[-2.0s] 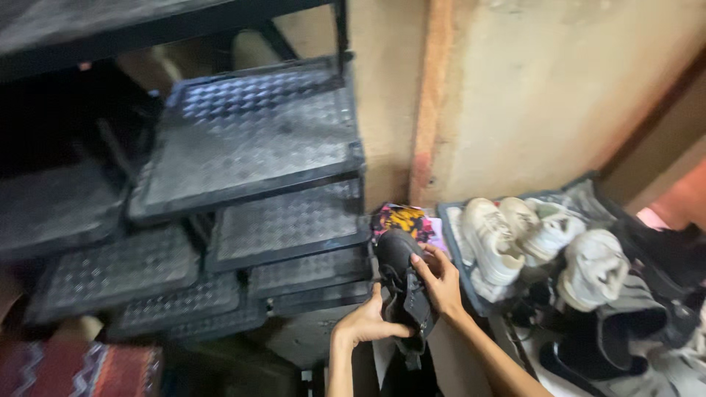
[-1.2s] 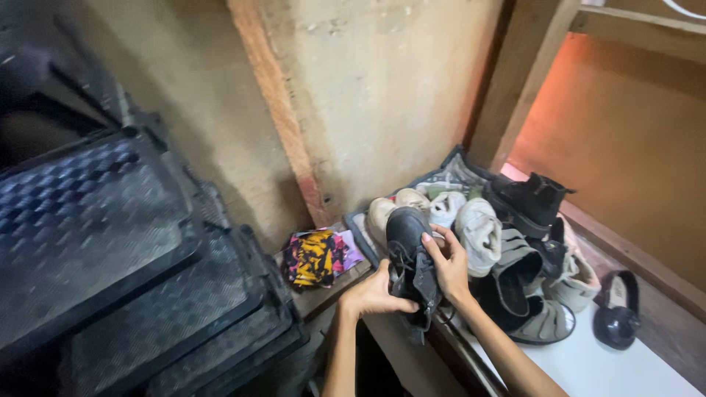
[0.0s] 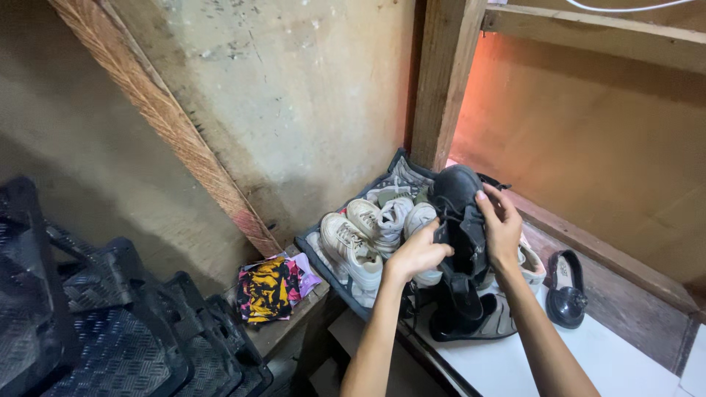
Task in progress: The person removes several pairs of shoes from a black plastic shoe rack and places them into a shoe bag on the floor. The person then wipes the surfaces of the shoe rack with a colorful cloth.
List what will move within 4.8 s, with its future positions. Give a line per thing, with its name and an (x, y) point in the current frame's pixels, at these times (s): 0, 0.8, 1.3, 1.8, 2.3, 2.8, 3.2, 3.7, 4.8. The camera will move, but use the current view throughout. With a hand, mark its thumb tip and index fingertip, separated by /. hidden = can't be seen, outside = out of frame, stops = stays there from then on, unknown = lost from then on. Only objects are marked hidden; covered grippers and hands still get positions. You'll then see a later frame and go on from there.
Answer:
black lace-up boot: (461, 218) (449, 207) (461, 209) (436, 204) stops
colorful pink, yellow and black cloth: (268, 290) (268, 290) (268, 290) (268, 290) (268, 290) (268, 290) (249, 282) (251, 275) (267, 295)
left hand: (450, 251)/(453, 222) (455, 232)/(456, 214) (441, 216)/(427, 203) (364, 224)/(351, 213) (297, 255)/(283, 247) (270, 292)/(255, 293) (273, 295)/(251, 296) (273, 292)/(251, 294) (237, 308)/(249, 295)
right hand: (481, 199)/(482, 188) (467, 201)/(463, 195) (495, 189)/(484, 184) (449, 191)/(460, 175) (365, 212)/(370, 195) (276, 259)/(277, 244) (268, 290)/(265, 270) (269, 291)/(264, 272) (279, 255)/(277, 256)

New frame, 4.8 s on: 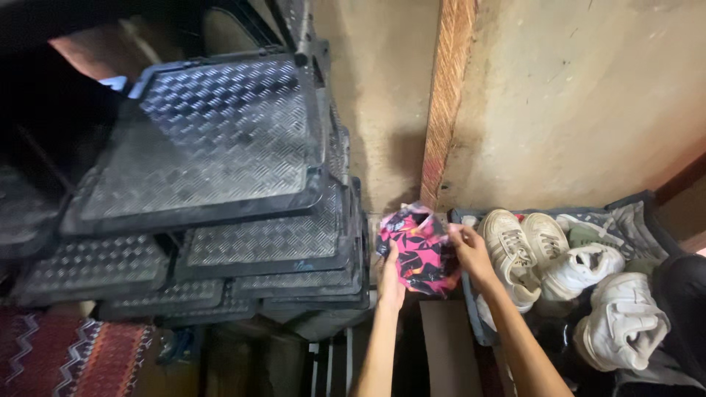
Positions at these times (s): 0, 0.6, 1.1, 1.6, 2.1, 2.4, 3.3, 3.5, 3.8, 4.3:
colorful pink, yellow and black cloth: (417, 250) (426, 258) (446, 255) (425, 269) (404, 249) (345, 259) (257, 144) (293, 136) (292, 135) (256, 163)
left hand: (391, 244)/(402, 239) (408, 248)/(421, 246) (394, 249)/(405, 251) (359, 288)/(357, 284) (187, 292)/(203, 276) (211, 290)/(217, 273) (127, 257)/(166, 241) (117, 258)/(153, 238) (118, 259)/(145, 235) (118, 258)/(142, 227)
right hand: (450, 227)/(445, 225) (450, 247)/(445, 228) (485, 252)/(455, 244) (433, 262)/(402, 257) (388, 274)/(362, 247) (303, 301)/(298, 275) (93, 260)/(86, 189) (140, 210)/(184, 123) (129, 211)/(194, 137) (84, 243)/(125, 216)

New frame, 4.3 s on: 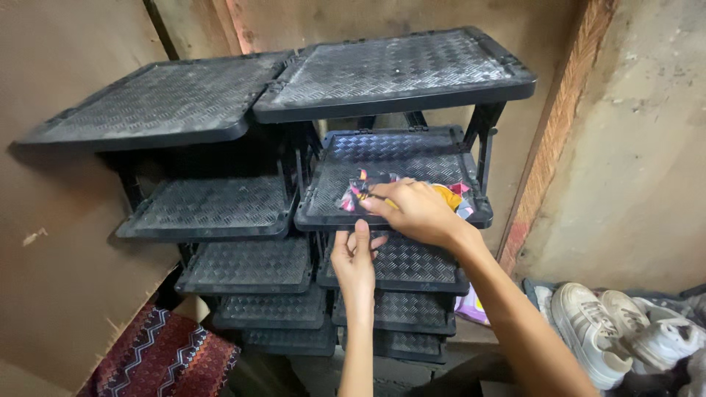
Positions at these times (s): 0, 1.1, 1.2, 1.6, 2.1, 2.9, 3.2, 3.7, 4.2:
colorful pink, yellow and black cloth: (404, 195) (366, 198) (343, 195) (415, 151) (361, 179) (379, 172) (406, 190) (415, 185) (402, 177)
left hand: (361, 222)/(362, 212) (363, 220)/(370, 217) (365, 219)/(372, 218) (363, 219)/(371, 230) (361, 219)/(370, 220) (369, 219)/(375, 223) (367, 221)/(375, 226) (361, 214)/(367, 217) (336, 213)/(344, 213)
right hand: (369, 203)/(372, 198) (352, 204)/(347, 197) (363, 188)/(354, 185) (380, 152)/(393, 135) (330, 200)/(335, 169) (410, 160)/(406, 152) (409, 190)/(405, 183) (384, 220)/(383, 180) (371, 202)/(372, 157)

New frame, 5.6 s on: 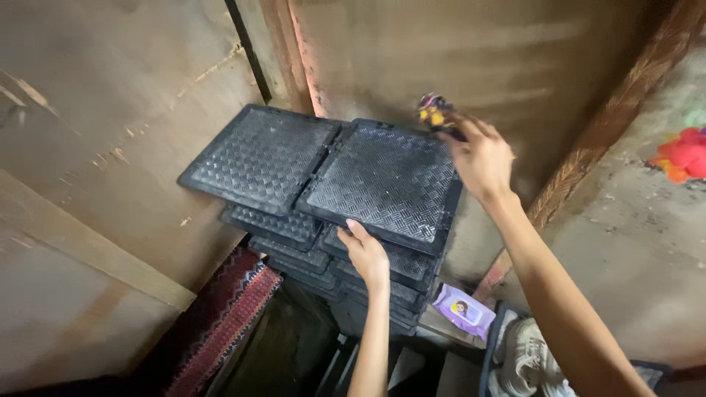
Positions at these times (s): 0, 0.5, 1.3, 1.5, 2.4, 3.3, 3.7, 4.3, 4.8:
colorful pink, yellow and black cloth: (439, 115) (420, 158) (339, 186) (400, 130) (444, 140) (390, 217) (429, 160) (366, 188) (440, 134)
right hand: (443, 137)/(452, 119) (392, 175)/(408, 142) (361, 185)/(361, 196) (420, 142)/(414, 137) (456, 155)/(464, 153) (408, 216)/(405, 214) (425, 167)/(435, 144) (350, 210)/(349, 182) (425, 136)/(445, 136)

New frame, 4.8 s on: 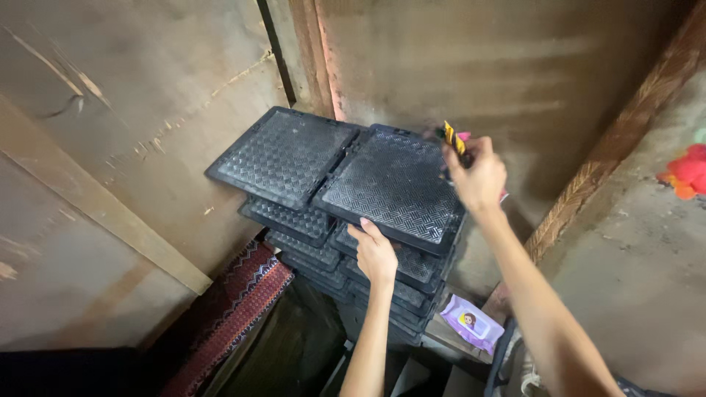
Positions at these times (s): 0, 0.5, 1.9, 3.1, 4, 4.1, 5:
colorful pink, yellow and black cloth: (458, 149) (435, 171) (321, 194) (337, 184) (385, 155) (392, 155) (449, 178)
left hand: (364, 219)/(348, 222) (340, 214)/(324, 217) (339, 212)/(326, 218) (339, 214)/(325, 215) (337, 220)/(323, 222) stops
right hand: (443, 150)/(462, 151) (408, 182)/(440, 151) (332, 181)/(329, 192) (322, 208)/(314, 191) (352, 162)/(363, 139) (363, 163)/(372, 140) (423, 189)/(435, 163)

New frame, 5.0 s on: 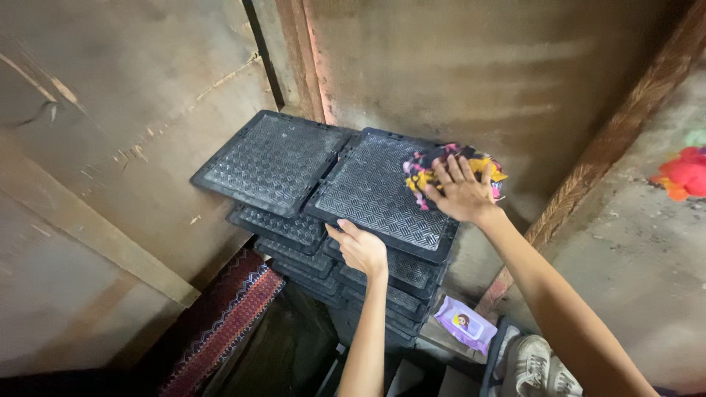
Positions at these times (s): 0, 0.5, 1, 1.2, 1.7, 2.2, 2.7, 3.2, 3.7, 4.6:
colorful pink, yellow and black cloth: (452, 175) (420, 226) (418, 151) (416, 174) (391, 153) (335, 188) (342, 203) (359, 218) (386, 229) (454, 182)
left hand: (341, 221)/(326, 226) (340, 219)/(325, 225) (316, 221)/(321, 227) (312, 214)/(314, 218) (313, 212)/(314, 214) (312, 215)/(318, 218) (319, 211)/(314, 208) (337, 215)/(321, 215) (316, 206)/(320, 210) (335, 215)/(337, 219)
right hand: (426, 187)/(437, 161) (398, 249)/(392, 224) (407, 154)/(415, 137) (393, 180)/(404, 156) (364, 163)/(379, 139) (320, 205)/(318, 188) (334, 223)/(327, 204) (353, 239)/(344, 218) (394, 239)/(392, 233) (424, 193)/(446, 166)

